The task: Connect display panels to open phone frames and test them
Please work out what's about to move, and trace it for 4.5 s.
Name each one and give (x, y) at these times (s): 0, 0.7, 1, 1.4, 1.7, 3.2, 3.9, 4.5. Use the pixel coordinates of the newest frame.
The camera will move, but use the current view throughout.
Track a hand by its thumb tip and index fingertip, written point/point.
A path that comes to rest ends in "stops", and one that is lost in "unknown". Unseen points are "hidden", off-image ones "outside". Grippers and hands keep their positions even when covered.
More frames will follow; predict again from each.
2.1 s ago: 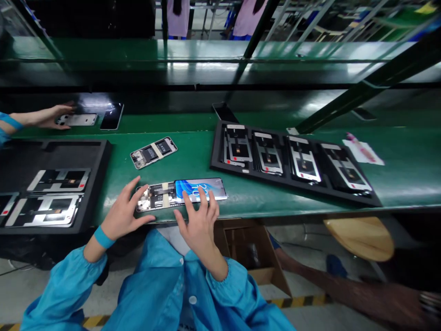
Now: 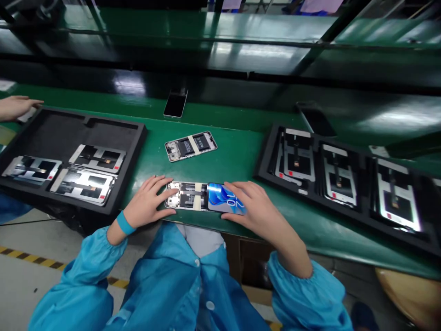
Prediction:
left hand: (175, 210)/(177, 191) (175, 213)/(179, 192) (174, 214)/(178, 192) (174, 213)/(179, 190) (173, 209)/(179, 192) (187, 205)/(198, 184) (182, 210)/(187, 185) (174, 208)/(180, 193)
right hand: (222, 211)/(223, 183) (223, 210)/(220, 182) (224, 207)/(221, 181) (223, 209)/(222, 183) (227, 212)/(229, 182) (242, 215)/(258, 186) stops

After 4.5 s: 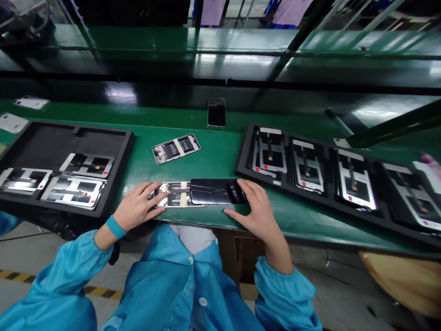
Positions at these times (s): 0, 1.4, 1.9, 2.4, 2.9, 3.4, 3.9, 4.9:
black phone display panel: (217, 191) (213, 193) (204, 183) (210, 185) (212, 189) (211, 190) stops
left hand: (162, 207)/(168, 193) (162, 207)/(167, 191) (163, 207)/(167, 191) (163, 208)/(164, 191) (173, 214)/(173, 183) (175, 206)/(183, 185) (165, 208)/(169, 190) (194, 203)/(200, 177)
right hand: (226, 208)/(237, 179) (214, 206)/(213, 178) (206, 199)/(204, 166) (211, 198)/(209, 172) (213, 201)/(210, 178) (213, 204)/(210, 178) (213, 205)/(211, 177) (227, 206)/(228, 190)

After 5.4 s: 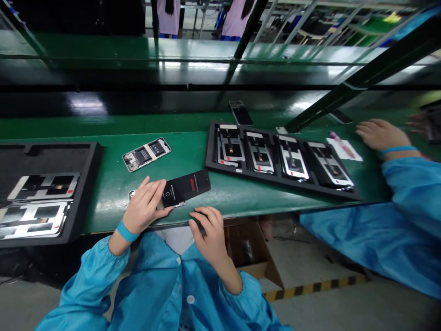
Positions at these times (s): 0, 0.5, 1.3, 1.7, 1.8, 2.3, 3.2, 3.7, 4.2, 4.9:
black phone display panel: (186, 188) (172, 181) (172, 180) (173, 178) (173, 178) (174, 176) (171, 181) (170, 180) (172, 183) (174, 183)
left hand: (172, 205)/(168, 181) (158, 203)/(141, 179) (160, 203)/(145, 179) (158, 201)/(148, 181) (161, 202)/(149, 182) (160, 202)/(151, 182) (127, 211)/(110, 191) (146, 218)/(132, 186) (159, 209)/(156, 189) (165, 209)/(159, 186)
right hand: (193, 220)/(190, 216) (167, 198)/(173, 183) (152, 205)/(169, 178) (154, 198)/(175, 175) (159, 193)/(174, 175) (153, 199)/(173, 176) (156, 196)/(176, 176) (153, 202)/(173, 177) (160, 199)/(173, 178) (167, 202)/(174, 177)

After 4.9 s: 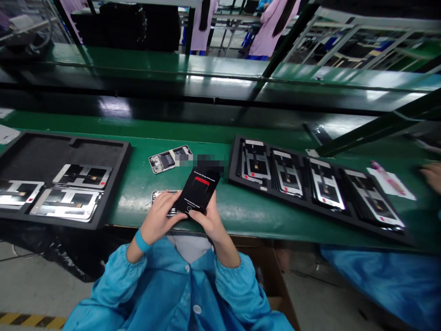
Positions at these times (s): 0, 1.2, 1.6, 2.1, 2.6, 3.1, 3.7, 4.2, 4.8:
black phone display panel: (197, 190) (216, 202) (214, 202) (217, 202) (216, 202) (215, 203) (213, 204) (211, 203) (210, 201)
left hand: (186, 215)/(183, 191) (171, 212)/(173, 195) (192, 220)/(193, 198) (197, 223)/(200, 194) (171, 214)/(178, 193) (170, 217)/(167, 199) (167, 203)/(164, 199) (166, 203)/(163, 202) (164, 208)/(163, 204)
right hand: (190, 209)/(198, 185) (221, 223)/(219, 214) (225, 217)/(236, 197) (220, 217)/(233, 183) (221, 214)/(227, 187) (220, 213)/(224, 187) (218, 213)/(222, 185) (218, 213)/(219, 186) (190, 213)/(180, 188)

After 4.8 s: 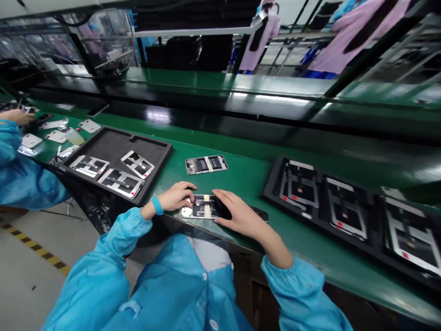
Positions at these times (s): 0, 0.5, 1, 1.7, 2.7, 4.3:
black phone display panel: (240, 211) (226, 208) (230, 198) (270, 222) (256, 206) hidden
open phone frame with taped battery: (203, 207) (202, 210) (202, 213) (202, 147) (195, 167) (195, 167)
open phone frame with taped battery: (207, 165) (207, 165) (207, 165) (207, 165) (205, 196) (195, 200)
left hand: (192, 206)/(192, 202) (195, 204)/(193, 203) (189, 222)/(196, 193) (193, 155)/(195, 141) (198, 211)/(203, 191) (197, 211)/(194, 189)
right hand: (216, 218)/(211, 191) (216, 214)/(209, 197) (224, 198)/(223, 194) (235, 206)/(231, 201) (225, 195)/(208, 192) unknown

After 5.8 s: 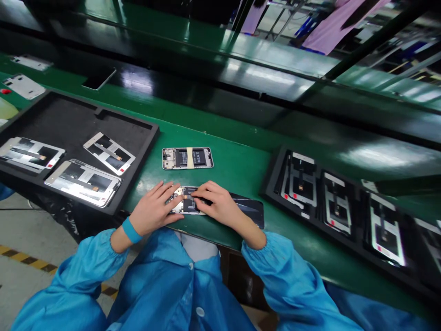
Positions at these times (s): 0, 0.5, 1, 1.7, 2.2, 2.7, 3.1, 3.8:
left hand: (183, 215)/(184, 196) (178, 214)/(181, 195) (178, 212)/(180, 195) (187, 211)/(203, 187) (209, 220)/(228, 186) (210, 216)/(227, 191) (206, 216)/(217, 186) (195, 218)/(201, 182)
right hand: (194, 198)/(190, 197) (193, 199)/(188, 196) (192, 199)/(187, 195) (232, 221)/(230, 194) (228, 226)/(228, 192) (276, 221)/(279, 195) (292, 223)/(279, 196) (267, 213)/(270, 192)

